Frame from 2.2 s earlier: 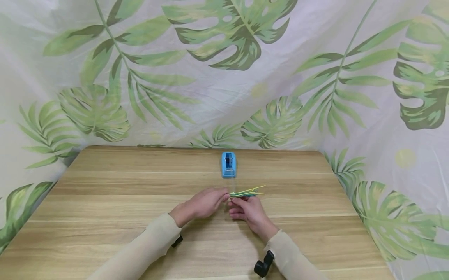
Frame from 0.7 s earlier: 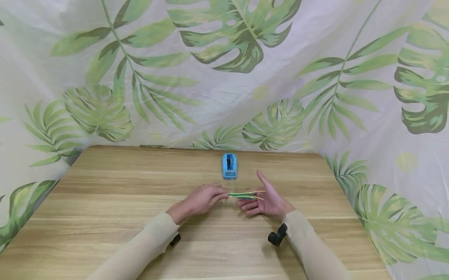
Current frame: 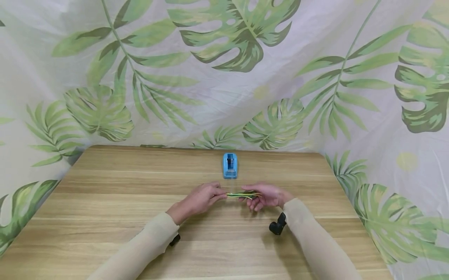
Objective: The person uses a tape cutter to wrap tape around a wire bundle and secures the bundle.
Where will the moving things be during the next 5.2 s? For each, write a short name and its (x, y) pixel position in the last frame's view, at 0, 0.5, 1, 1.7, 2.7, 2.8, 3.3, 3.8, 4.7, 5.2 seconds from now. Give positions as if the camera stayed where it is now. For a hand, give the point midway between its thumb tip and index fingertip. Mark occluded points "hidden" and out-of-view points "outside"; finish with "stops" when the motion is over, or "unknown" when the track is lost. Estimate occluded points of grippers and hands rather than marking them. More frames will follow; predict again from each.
left hand: (219, 195) (219, 196) (218, 196) (213, 197) (212, 195) (213, 195) (214, 192) (214, 192) (212, 189) (210, 192)

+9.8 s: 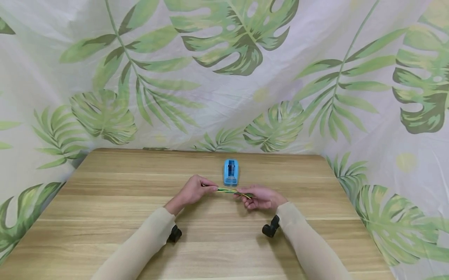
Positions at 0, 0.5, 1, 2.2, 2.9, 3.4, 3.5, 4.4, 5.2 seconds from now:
left hand: (210, 188) (211, 187) (212, 185) (212, 190) (211, 189) (212, 185) (212, 185) (213, 185) (217, 179)
right hand: (227, 193) (229, 194) (229, 193) (228, 193) (227, 191) (231, 181) (231, 182) (230, 189) (230, 187)

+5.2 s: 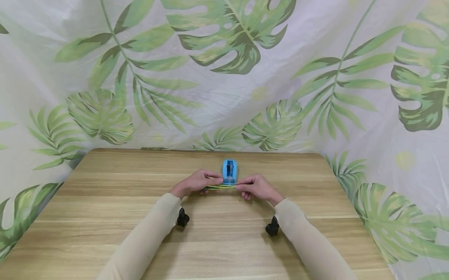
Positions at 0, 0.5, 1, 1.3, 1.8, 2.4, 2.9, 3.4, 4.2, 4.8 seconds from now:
right hand: (228, 187) (228, 185) (228, 177) (228, 180) (228, 187) (228, 186) stops

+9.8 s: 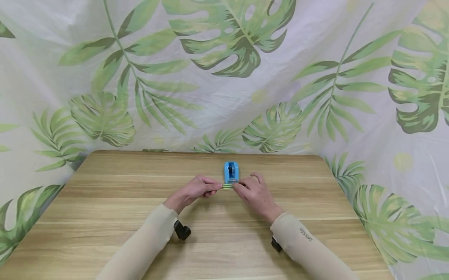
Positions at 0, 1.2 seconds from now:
right hand: (226, 186) (224, 199)

